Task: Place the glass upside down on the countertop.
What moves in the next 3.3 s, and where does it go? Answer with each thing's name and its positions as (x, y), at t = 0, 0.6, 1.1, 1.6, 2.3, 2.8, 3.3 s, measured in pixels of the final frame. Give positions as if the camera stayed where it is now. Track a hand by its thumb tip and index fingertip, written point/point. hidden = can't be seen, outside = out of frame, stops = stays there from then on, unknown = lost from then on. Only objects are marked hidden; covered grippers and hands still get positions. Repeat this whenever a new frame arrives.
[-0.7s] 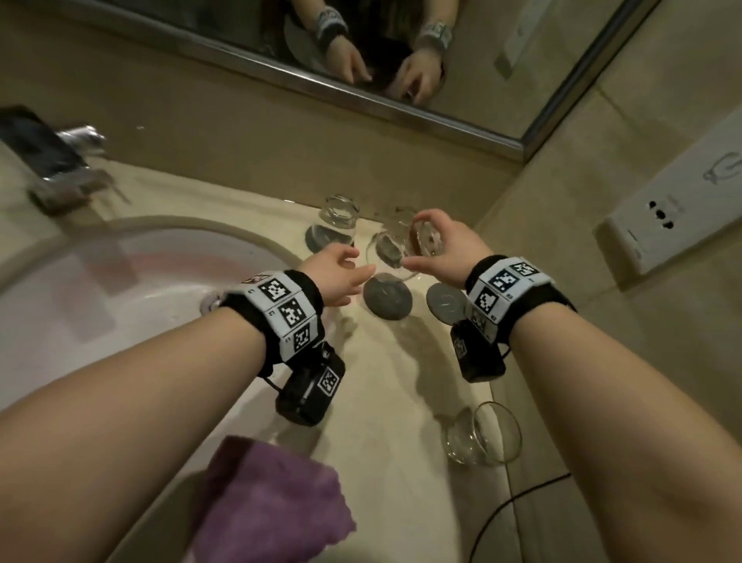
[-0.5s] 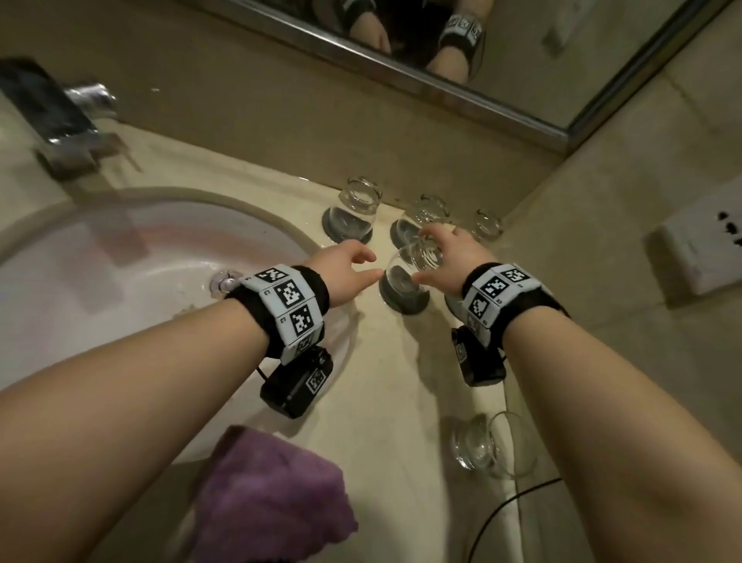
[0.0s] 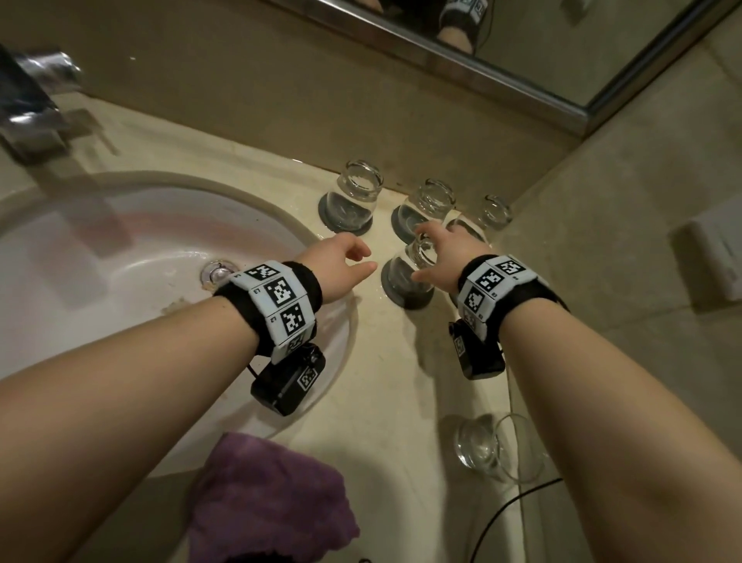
clear drinking glass: (412, 266) (418, 268) (435, 274) stops
clear drinking glass: (496, 447) (496, 447) (496, 447) (489, 411) (518, 264) (486, 279) (480, 283)
left hand: (374, 258)/(367, 250) (383, 276)/(380, 276) (489, 453)/(508, 437) (493, 403)/(475, 399) (491, 292)/(479, 279) (471, 269)/(468, 274) (459, 270)/(464, 282)
right hand: (414, 273)/(418, 228) (418, 275)/(433, 218) (527, 315)/(551, 273) (536, 320)/(545, 306) (517, 257)/(551, 238) (486, 279)/(498, 249) (475, 287)/(488, 253)

